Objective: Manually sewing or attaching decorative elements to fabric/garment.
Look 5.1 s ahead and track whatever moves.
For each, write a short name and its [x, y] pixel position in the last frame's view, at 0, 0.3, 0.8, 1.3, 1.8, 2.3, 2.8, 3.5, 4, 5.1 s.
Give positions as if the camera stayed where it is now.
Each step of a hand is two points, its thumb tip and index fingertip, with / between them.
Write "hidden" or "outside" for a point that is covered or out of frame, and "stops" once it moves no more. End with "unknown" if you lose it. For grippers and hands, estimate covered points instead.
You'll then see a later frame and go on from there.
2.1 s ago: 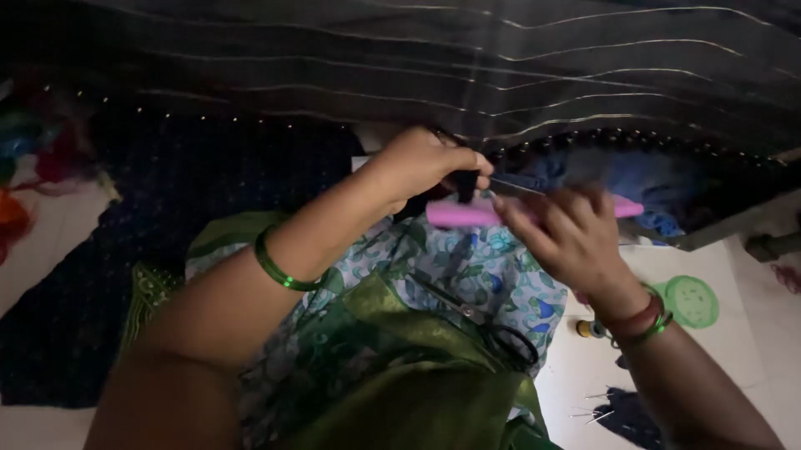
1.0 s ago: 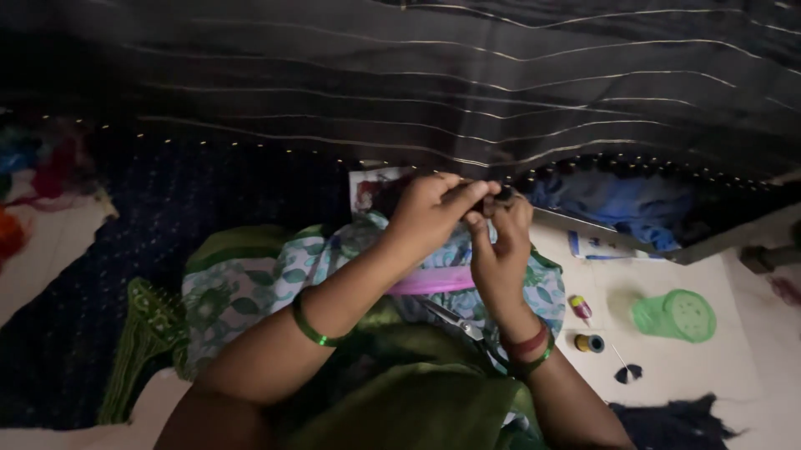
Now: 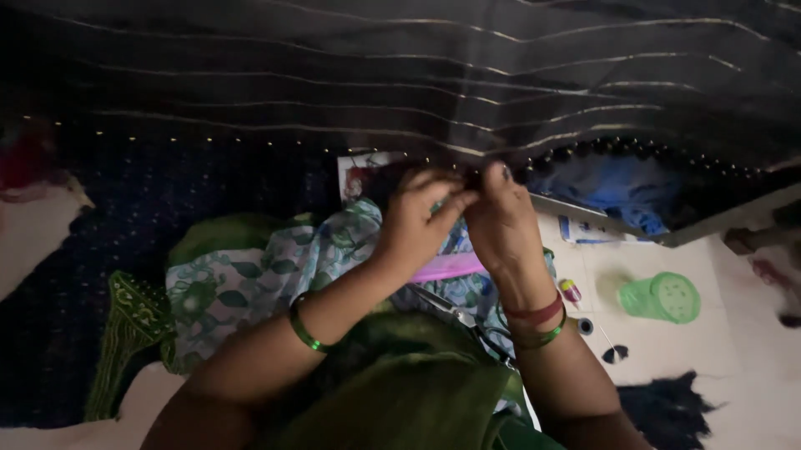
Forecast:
dark thread bundle with needle: [471, 183] [456, 209] [462, 235] [457, 200] [473, 209] [454, 216] [449, 242] [430, 230] [428, 192] [417, 187]
thin gold thread: hidden hidden hidden outside [475, 232] [556, 208] [466, 205] [471, 196] [451, 173] [479, 191]
left hand: [469, 195]/[463, 185] [467, 190]/[467, 187] [483, 192]/[487, 189] [477, 197]/[475, 195] [472, 189]/[484, 193] [464, 176]/[474, 183] [466, 192]/[481, 189] [473, 203]/[470, 206] [456, 183]/[465, 170] [456, 182]/[460, 174]
right hand: [495, 167]/[471, 152] [479, 194]/[461, 185] [545, 197]/[539, 188] outside [478, 266]/[473, 259] [693, 256]/[692, 251] [473, 255]/[466, 205] [506, 225]/[504, 216] [453, 168]/[438, 155] [500, 226]/[484, 216]

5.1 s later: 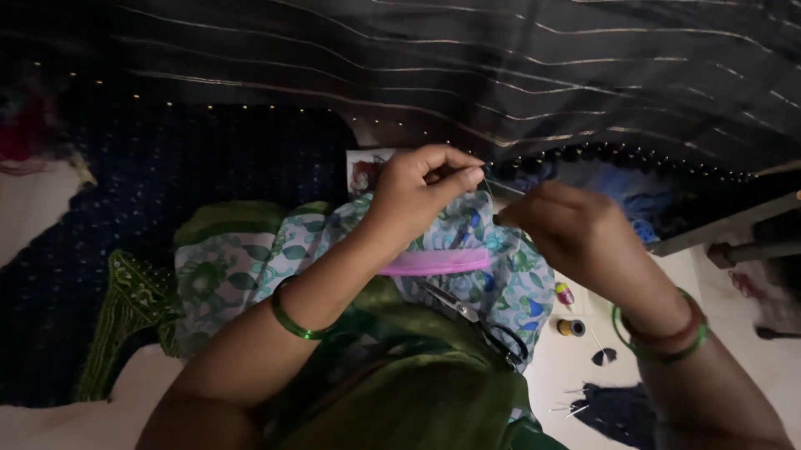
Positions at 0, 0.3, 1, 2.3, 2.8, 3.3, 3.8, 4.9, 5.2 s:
dark thread bundle with needle: [437, 177] [447, 183] [453, 209] [470, 211] [488, 198] [477, 186] [477, 189] [497, 203] [510, 202]
thin gold thread: [502, 185] [476, 160] [497, 172] [488, 166] [484, 168] [470, 175] [487, 173] [496, 168] [496, 173]
left hand: [478, 175]/[482, 167] [476, 176]/[475, 163] [479, 173]/[484, 164] [482, 172]/[471, 161] [487, 180]/[474, 172] [484, 180]/[475, 176] [488, 189]/[486, 175] [481, 206]/[480, 199] [500, 211]/[501, 199]
right hand: [523, 222]/[507, 210] [484, 146]/[467, 130] [528, 179]/[522, 164] [496, 162]/[492, 161] [495, 166]/[492, 165] [490, 166]/[494, 163] [508, 171]/[500, 162] [517, 153]/[520, 151] [505, 192]/[503, 189]

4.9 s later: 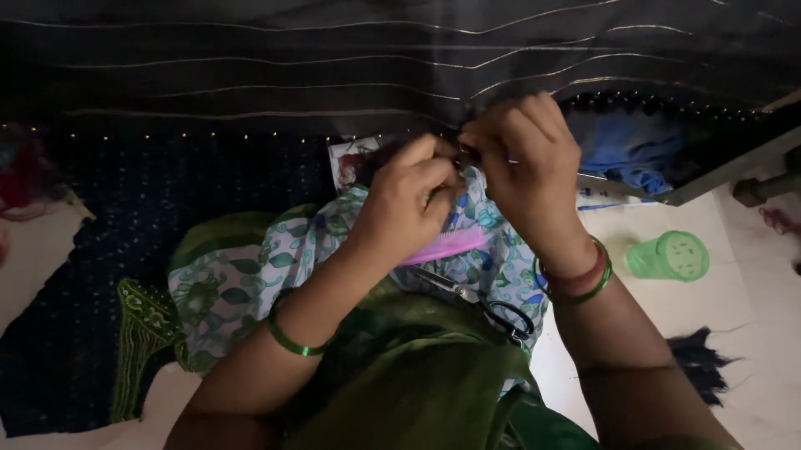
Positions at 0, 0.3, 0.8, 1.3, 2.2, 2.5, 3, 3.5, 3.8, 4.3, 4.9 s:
dark thread bundle with needle: [437, 196] [445, 195] [445, 195] [445, 195] [426, 173] [418, 169] [434, 186] [448, 200] stops
thin gold thread: [461, 153] [464, 157] [459, 162] [460, 157] [465, 158] [455, 148] [440, 158] [474, 164] [479, 167] [477, 168] [489, 165]
left hand: [453, 192]/[451, 186] [471, 196]/[470, 183] [440, 162]/[435, 156] [446, 157]/[441, 150] [456, 170]/[461, 156] [454, 161]/[453, 158] [440, 175]/[435, 167] [467, 171]/[462, 162] [469, 174]/[465, 162] [469, 174]/[464, 167] [462, 162]/[449, 160]
right hand: [480, 135]/[481, 132] [475, 175]/[474, 173] [479, 172]/[476, 164] [484, 165]/[475, 156] [485, 179]/[478, 167] [470, 151]/[489, 120] [461, 167]/[446, 144] [490, 168]/[490, 155] [484, 173]/[492, 159] [488, 175]/[491, 160] [514, 168]/[525, 167]

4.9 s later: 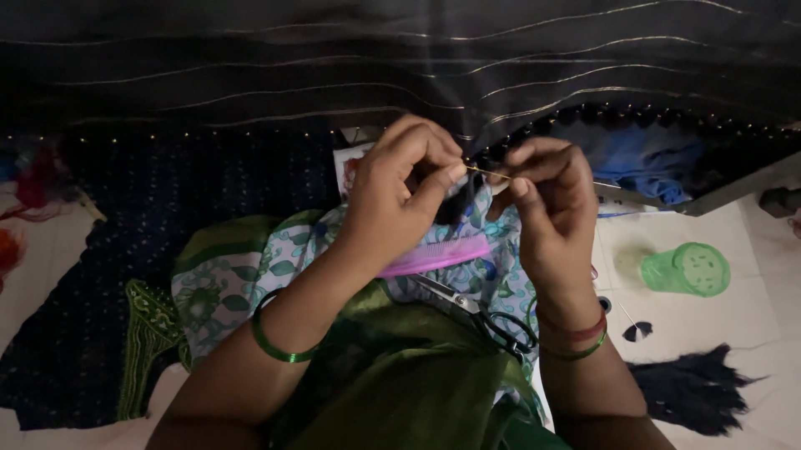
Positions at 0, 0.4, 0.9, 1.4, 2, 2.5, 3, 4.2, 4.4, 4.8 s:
black-handled scissors: [469, 304] [469, 304] [469, 304] [482, 330] [537, 280] [503, 240] [575, 232] [519, 182] [528, 179] [489, 320]
dark thread bundle with needle: [452, 206] [452, 206] [397, 185] [437, 147] [425, 152] [413, 194] [435, 171] [427, 169] [423, 175] [404, 193]
thin gold thread: [487, 172] [457, 173] [434, 161] [438, 142] [424, 149] [418, 154] hidden hidden hidden hidden
left hand: [459, 169]/[447, 168] [440, 163]/[430, 165] [432, 182]/[429, 180] [437, 141]/[428, 148] [418, 152]/[409, 155] [405, 158]/[396, 164] [434, 147]/[446, 149] [434, 168]/[443, 168] [433, 164]/[442, 167] [407, 173]/[418, 179]
right hand: [513, 175]/[524, 175] [486, 175]/[501, 175] [467, 258]/[463, 249] [531, 386]/[528, 349] [548, 346]/[561, 336] [530, 304]/[545, 301] [585, 296]/[608, 275] [535, 255]/[569, 212] [548, 246]/[580, 223] [544, 329]/[525, 318]

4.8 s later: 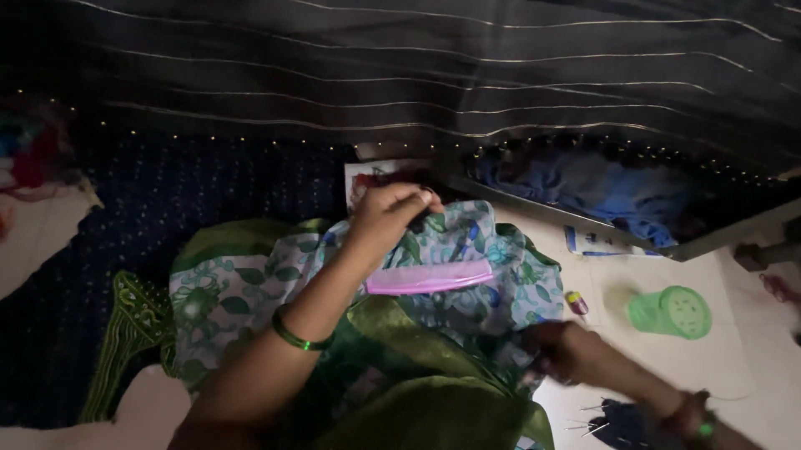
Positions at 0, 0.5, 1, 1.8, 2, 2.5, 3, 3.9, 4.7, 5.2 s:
black-handled scissors: [491, 347] [457, 348] stops
dark thread bundle with needle: [423, 214] [441, 257] [467, 218] [502, 282] [597, 286] [569, 321] [544, 299] [503, 261] [505, 245] [571, 248]
left hand: [427, 195]/[436, 202] [447, 214]/[462, 220] [432, 230]/[419, 226] [448, 297]/[437, 292] [438, 280]/[445, 252] [460, 153]/[468, 149] [467, 174]/[484, 181] [474, 175]/[478, 175] [468, 182]/[475, 182] [465, 176]/[488, 188]
right hand: [547, 361]/[527, 348] [446, 290]/[441, 277] [492, 233]/[488, 226] [602, 255]/[611, 246] [651, 274]/[662, 269] [602, 299]/[605, 290] [576, 282]/[575, 273] [526, 210]/[524, 204] [522, 201]/[519, 203] [592, 215]/[591, 213]

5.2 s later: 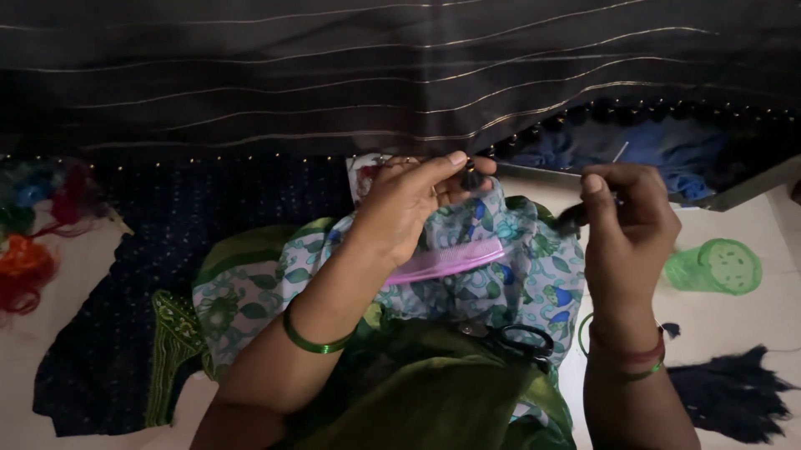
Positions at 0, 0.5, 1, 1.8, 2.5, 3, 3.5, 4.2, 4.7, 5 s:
dark thread bundle with needle: [574, 217] [524, 222] [488, 219] [532, 229] [533, 228] [483, 227] [465, 243] [505, 238] [479, 212] [469, 214]
left hand: [453, 155]/[479, 165] [458, 165]/[469, 163] [465, 170]/[475, 163] [456, 169]/[467, 171] [455, 145]/[461, 154] [488, 235]/[488, 234] [486, 272]/[485, 220] [436, 149]/[432, 134] [433, 169]/[436, 165] [457, 195]/[461, 187]
right hand: [593, 180]/[592, 178] [530, 176]/[530, 165] [496, 179]/[500, 168] [569, 172]/[569, 177] [560, 193]/[564, 185] [486, 219]/[489, 209] [474, 234]/[480, 225] [541, 196]/[547, 189] [501, 190]/[509, 182] [493, 190]/[480, 181]

